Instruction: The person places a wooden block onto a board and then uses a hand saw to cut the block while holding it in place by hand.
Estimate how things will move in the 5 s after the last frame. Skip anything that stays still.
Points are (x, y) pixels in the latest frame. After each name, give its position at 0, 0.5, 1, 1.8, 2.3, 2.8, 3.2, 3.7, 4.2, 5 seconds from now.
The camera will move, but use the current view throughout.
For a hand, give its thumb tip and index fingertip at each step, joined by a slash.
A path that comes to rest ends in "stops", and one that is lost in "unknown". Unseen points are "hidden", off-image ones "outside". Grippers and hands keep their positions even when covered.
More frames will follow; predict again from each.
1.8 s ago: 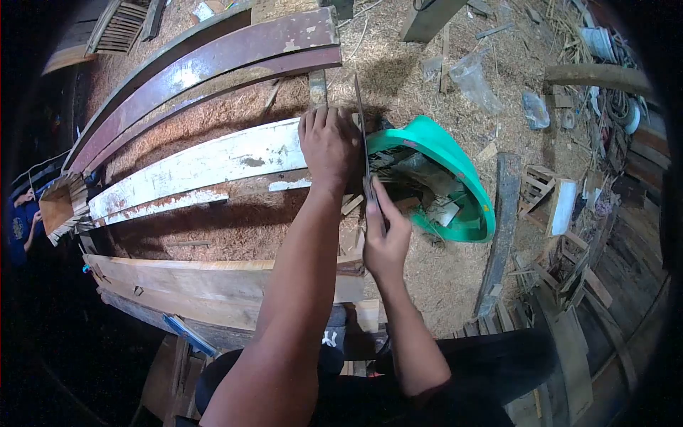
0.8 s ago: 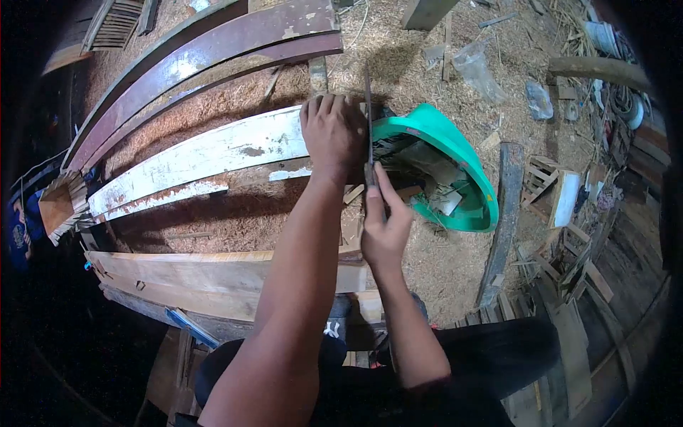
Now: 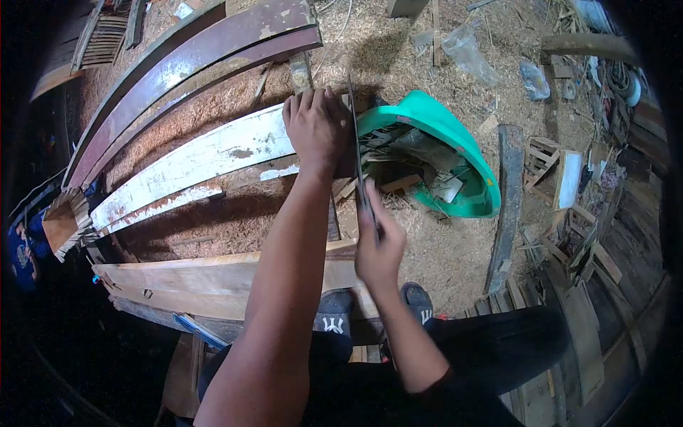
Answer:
hand saw: (357, 160) (357, 163) (412, 166) (370, 172) (362, 168) (358, 183) (357, 181) (356, 149) (359, 186) (361, 191)
right hand: (366, 210)/(371, 182) (364, 207)/(369, 181) (405, 204)/(413, 180) (376, 225)/(382, 196) (369, 217)/(378, 188) (366, 232)/(371, 205) (369, 231)/(373, 203) (362, 190)/(366, 167) (368, 230)/(373, 204) (371, 238)/(374, 215)

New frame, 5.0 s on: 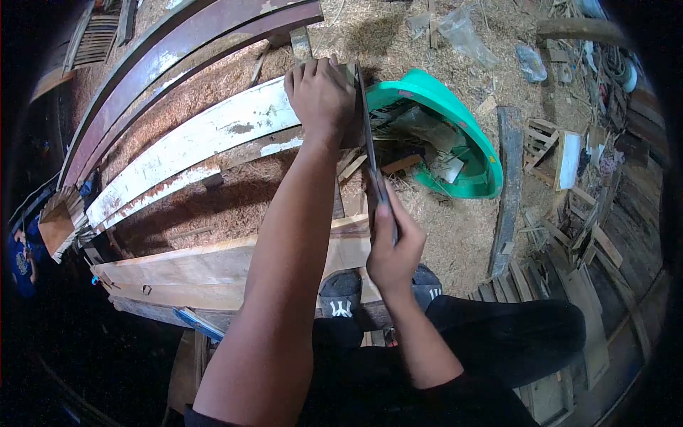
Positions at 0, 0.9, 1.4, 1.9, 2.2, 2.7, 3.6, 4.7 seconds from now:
hand saw: (370, 155) (363, 111) (371, 150) (363, 116) (372, 155) (362, 116) (373, 177) (374, 170)
right hand: (383, 204)/(385, 180) (371, 153)/(374, 133) (383, 197)/(386, 173) (373, 154)/(377, 133) (386, 206)/(394, 178) (373, 172)/(378, 153) (382, 228)/(387, 202) (386, 224)/(392, 197)

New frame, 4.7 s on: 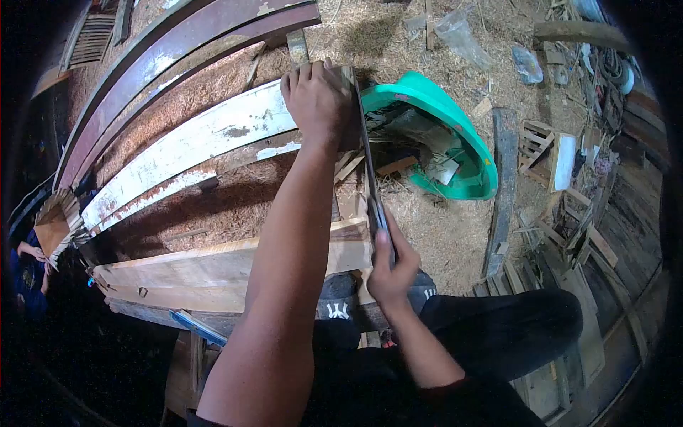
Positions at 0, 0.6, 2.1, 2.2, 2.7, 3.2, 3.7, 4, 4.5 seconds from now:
hand saw: (370, 176) (367, 165) (360, 130) (359, 129) (306, 144) (279, 222) (402, 238) (370, 173) (328, 187)
wooden block: (350, 110) (349, 110) (334, 110) (331, 112) (271, 130) (195, 152) (257, 194) (274, 218) (282, 261)
left hand: (329, 69)/(327, 68) (326, 66)/(323, 66) (326, 84)/(305, 71) (334, 99)/(304, 73) (253, 111)/(245, 96) (184, 164)/(144, 139) (212, 180)/(229, 143) (226, 204)/(250, 159) (237, 259)/(259, 196)
right hand: (382, 230)/(388, 203) (375, 217)/(378, 192) (366, 170)/(372, 146) (368, 169)/(372, 145) (341, 198)/(340, 167) (347, 274)/(330, 226) (388, 276)/(383, 239) (351, 216)/(349, 185) (320, 228)/(321, 202)

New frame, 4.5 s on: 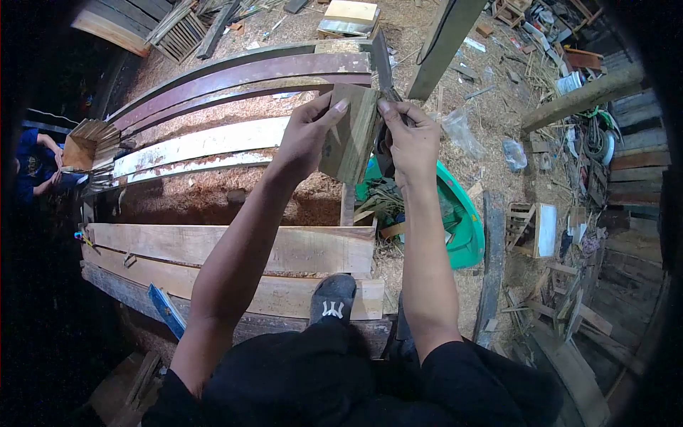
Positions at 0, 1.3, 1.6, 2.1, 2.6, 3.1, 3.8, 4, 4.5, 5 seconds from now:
hand saw: (386, 90) (412, 91) (402, 90) (400, 92) (399, 99) (409, 161) (398, 171) (395, 161) (391, 147) (394, 144)
wooden block: (350, 133) (357, 129) (361, 128) (357, 129) (354, 127) (359, 136) (365, 133) (368, 133) stops
left hand: (345, 102)/(355, 99) (355, 103)/(359, 94) (358, 102)/(363, 92) (348, 101)/(358, 95) (345, 98)/(351, 93) (354, 116)/(347, 116) (363, 117)/(358, 103) (364, 113)/(361, 104) (366, 110)/(362, 107) (366, 121)/(360, 105)
right hand: (379, 106)/(379, 104) (395, 108)/(394, 103) (397, 107)/(393, 107) (389, 106)/(387, 105) (407, 111)/(399, 100) (413, 181)/(419, 165) (395, 198)/(403, 185) (390, 194)/(400, 177) (389, 177)/(397, 167) (397, 167)/(400, 161)

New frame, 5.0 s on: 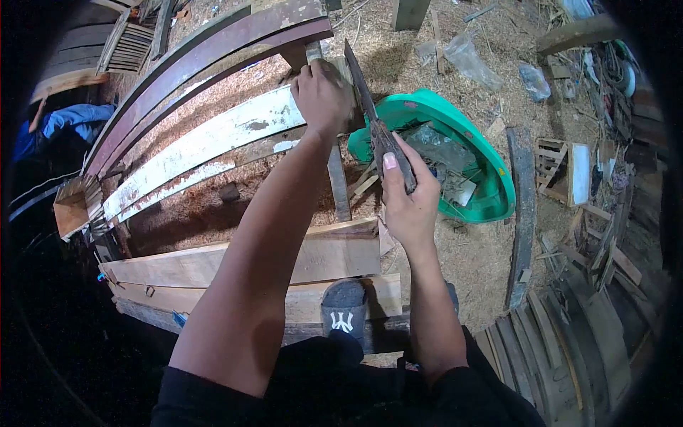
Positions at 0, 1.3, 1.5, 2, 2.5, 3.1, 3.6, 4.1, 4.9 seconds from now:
hand saw: (375, 120) (367, 129) (361, 108) (369, 142) (369, 139) (370, 150) (369, 138) stops
left hand: (336, 82)/(320, 62) (326, 61)/(321, 66) stops
right hand: (385, 158)/(391, 140) (376, 172)/(382, 150) (370, 145)/(375, 128) (382, 186)/(380, 162) (383, 182)/(388, 156) (382, 196)/(387, 169) (382, 190)/(384, 166) (385, 177)/(384, 154) (375, 178)/(380, 156)

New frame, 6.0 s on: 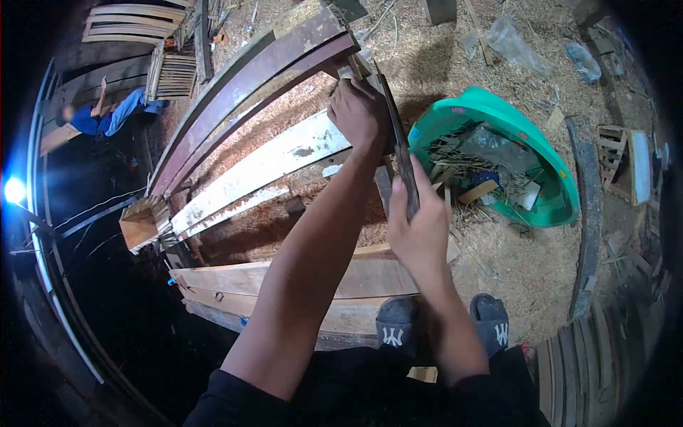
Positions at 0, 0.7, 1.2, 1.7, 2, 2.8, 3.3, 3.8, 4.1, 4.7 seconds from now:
hand saw: (400, 139) (403, 137) (407, 166) (401, 135) (403, 145) (403, 137) (412, 171) (405, 150) (410, 170) (407, 151)
right hand: (398, 182)/(410, 153) (400, 183)/(413, 150) (414, 216)/(419, 183) (407, 175)/(412, 150) (404, 200)/(416, 165) (406, 180)/(417, 150) (413, 220)/(430, 182) (405, 193)/(418, 161) (418, 220)/(422, 189) (406, 201)/(415, 169)

